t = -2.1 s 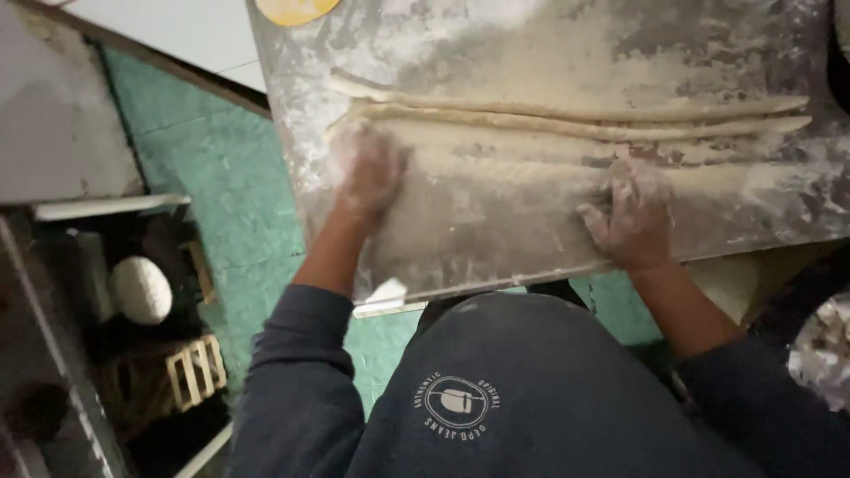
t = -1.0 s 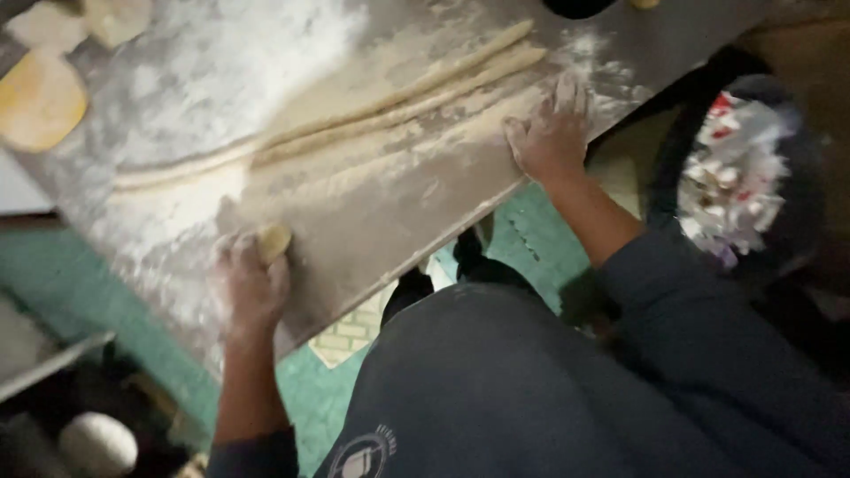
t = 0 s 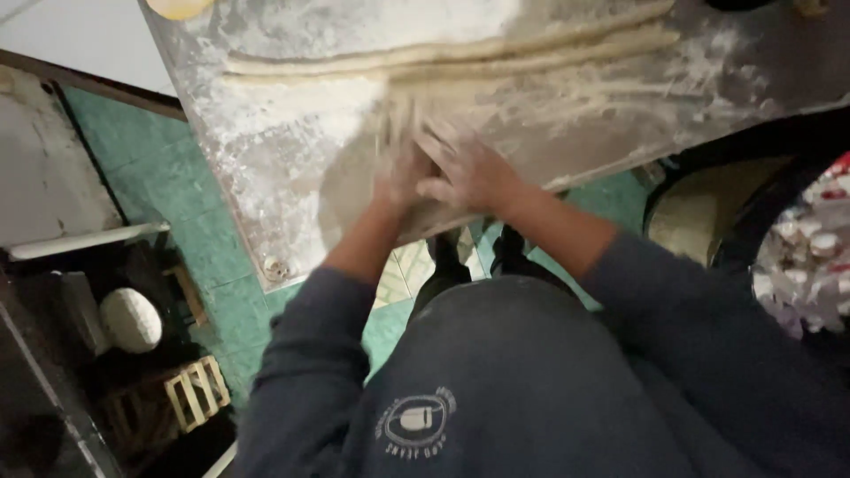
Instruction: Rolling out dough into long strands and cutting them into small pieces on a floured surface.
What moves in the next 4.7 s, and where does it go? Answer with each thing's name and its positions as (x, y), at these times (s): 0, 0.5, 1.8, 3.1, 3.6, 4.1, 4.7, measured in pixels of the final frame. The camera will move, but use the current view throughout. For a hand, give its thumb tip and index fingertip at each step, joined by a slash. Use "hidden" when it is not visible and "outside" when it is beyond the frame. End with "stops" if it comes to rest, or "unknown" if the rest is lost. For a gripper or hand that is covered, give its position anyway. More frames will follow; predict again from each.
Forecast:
dough piece / strand: (389, 191) (414, 197) (421, 176) (424, 184) (417, 173) (410, 148) (414, 161)
left hand: (451, 200)/(440, 141) (425, 205)/(407, 169) (447, 187)/(438, 135) (413, 210)/(398, 162) (386, 184)/(371, 137) (360, 154)/(332, 108) (451, 186)/(432, 137)
right hand: (426, 181)/(423, 127) (541, 150)/(545, 145) (415, 210)/(428, 142) (452, 218)/(446, 167) (454, 216)/(454, 161) (456, 194)/(471, 129) (486, 175)/(497, 163)

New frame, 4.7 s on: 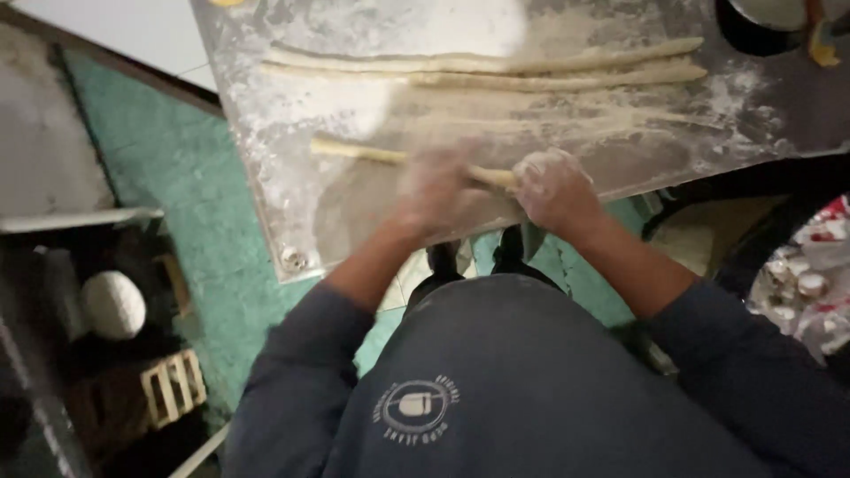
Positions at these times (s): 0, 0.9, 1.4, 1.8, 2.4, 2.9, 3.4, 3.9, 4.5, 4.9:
dough piece / strand: (445, 167) (488, 159) (488, 158) (482, 152) (476, 163) (462, 159) (462, 136) (458, 147) (456, 164) (465, 171)
left hand: (479, 194)/(464, 146) (403, 142)/(388, 134) (449, 163)/(427, 112) (416, 149)/(405, 102) (392, 197)/(381, 152) (382, 168)/(365, 123) (356, 116)/(331, 78) (358, 146)/(330, 100) (496, 203)/(487, 148) (491, 206)/(474, 152)
right hand: (514, 186)/(525, 176) (556, 175)/(563, 141) (446, 210)/(454, 157) (429, 205)/(445, 153) (416, 222)/(423, 153) (394, 222)/(391, 156) (386, 189)/(397, 132) (409, 203)/(416, 137) (473, 233)/(478, 191) (498, 229)/(506, 162)

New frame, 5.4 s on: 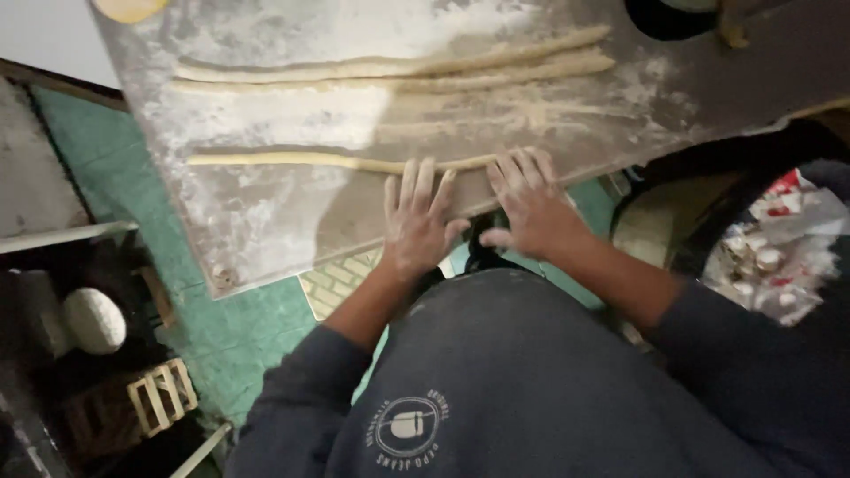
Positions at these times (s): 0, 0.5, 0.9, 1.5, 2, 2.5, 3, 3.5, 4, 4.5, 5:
dough piece / strand: (382, 166) (389, 146) (396, 147) (395, 158) (399, 138) (396, 154) (392, 158) (395, 141) (409, 155) (402, 146) (388, 125)
left hand: (469, 212)/(452, 158) (491, 171)/(467, 119) (533, 185)/(518, 120) (542, 185)/(539, 128) (564, 174)/(559, 109) (447, 190)/(428, 140) (460, 179)/(438, 122) (486, 162)/(464, 104) (362, 207)/(336, 157) (320, 177)/(291, 128) (278, 131)/(253, 88)
right hand: (482, 222)/(498, 152) (492, 212)/(498, 150) (509, 211)/(524, 144) (526, 212)/(546, 141) (539, 197)/(560, 131) (472, 238)/(470, 165) (474, 217)/(479, 143) (492, 190)/(508, 123) (390, 239)/(378, 169) (341, 210)/(343, 149) (335, 176)/(340, 107)

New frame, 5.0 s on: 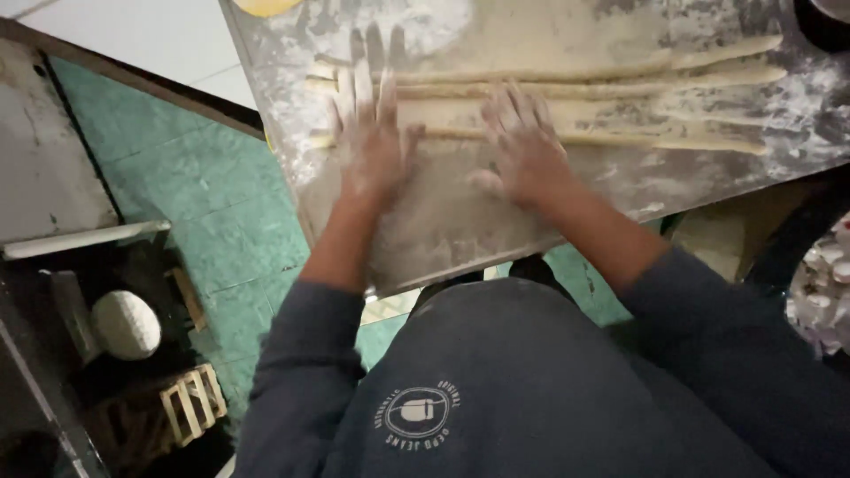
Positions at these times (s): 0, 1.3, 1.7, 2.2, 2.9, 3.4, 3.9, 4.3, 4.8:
dough piece / strand: (545, 135) (542, 106) (545, 108) (540, 148) (550, 141) (550, 153) (554, 112) (548, 101) (546, 97)
left hand: (422, 138)/(400, 93) (369, 110)/(356, 98) (553, 186)/(543, 127) (610, 204)/(598, 141) (634, 165)/(612, 99) (633, 215)/(636, 157) (560, 152)/(545, 119) (461, 127)/(442, 110) outside
right hand: (473, 187)/(488, 115) (624, 159)/(640, 133) (593, 184)/(630, 114) (577, 227)/(596, 154) (607, 204)/(620, 135) (609, 231)/(619, 156) (603, 182)/(610, 143) (616, 160)/(630, 143) (632, 155)/(649, 132)

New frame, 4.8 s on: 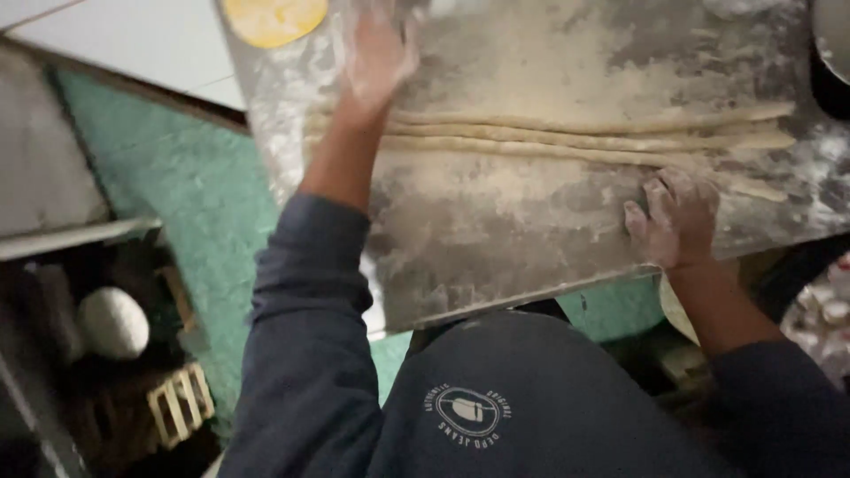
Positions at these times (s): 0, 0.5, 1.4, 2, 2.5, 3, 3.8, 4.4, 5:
long dough strand: (551, 123) (551, 123) (551, 123) (551, 123) (555, 110) (551, 85) (566, 95) stops
long dough strand: (551, 138) (551, 138) (551, 138) (551, 138) (554, 121) (550, 100) (565, 112) stops
dough piece / strand: (547, 151) (547, 151) (547, 151) (547, 151) (555, 130) (548, 115) (567, 129) stops
dough piece / short strand: hidden hidden (478, 238) (506, 242) (518, 222) (518, 222) (506, 222) (522, 209) (531, 238)
left hand: (409, 22)/(390, 10) outside (511, 240)/(499, 215) (544, 250)/(530, 204) (558, 177)/(545, 149) (480, 164)/(477, 138) (555, 176)/(568, 140) (549, 256)/(560, 204) (543, 262)/(534, 215)
right hand: (632, 205)/(650, 184) (618, 201)/(639, 173) (672, 187)/(686, 172) (695, 184)/(711, 171) (594, 177)/(607, 154) (588, 186)/(603, 159) (504, 243)/(503, 199) (519, 231)/(537, 172) (533, 274)/(539, 216)

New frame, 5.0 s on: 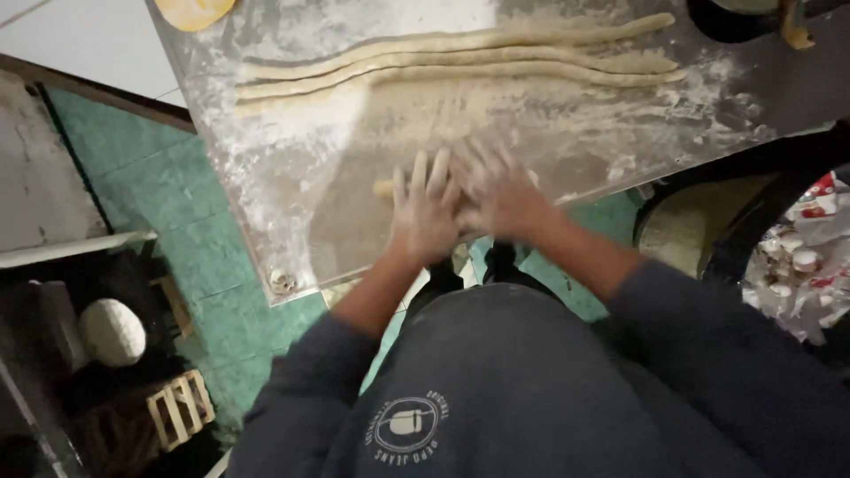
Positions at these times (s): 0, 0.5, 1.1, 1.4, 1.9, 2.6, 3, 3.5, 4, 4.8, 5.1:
dough piece / short strand: (454, 186) (458, 203) (462, 169) (457, 202) (453, 204) (593, 48) (480, 150) (481, 169) (474, 170) (469, 177) (472, 155)
left hand: (469, 209)/(456, 165) (455, 224)/(445, 178) (432, 177)/(408, 135) (421, 208)/(406, 171) (408, 216)/(388, 180) (582, 90)/(581, 64) (393, 152)/(375, 145) (442, 206)/(430, 165) (423, 189)/(412, 149) (398, 205)/(374, 156) (388, 187)/(355, 144)
right hand: (456, 218)/(458, 163) (477, 242)/(469, 190) (487, 204)/(487, 150) (489, 233)/(491, 174) (510, 229)/(510, 178) (598, 144)/(618, 82) (567, 161)/(569, 142) (446, 236)/(444, 175) (415, 221)/(418, 172) (422, 236)/(416, 169) (416, 217)/(419, 149)

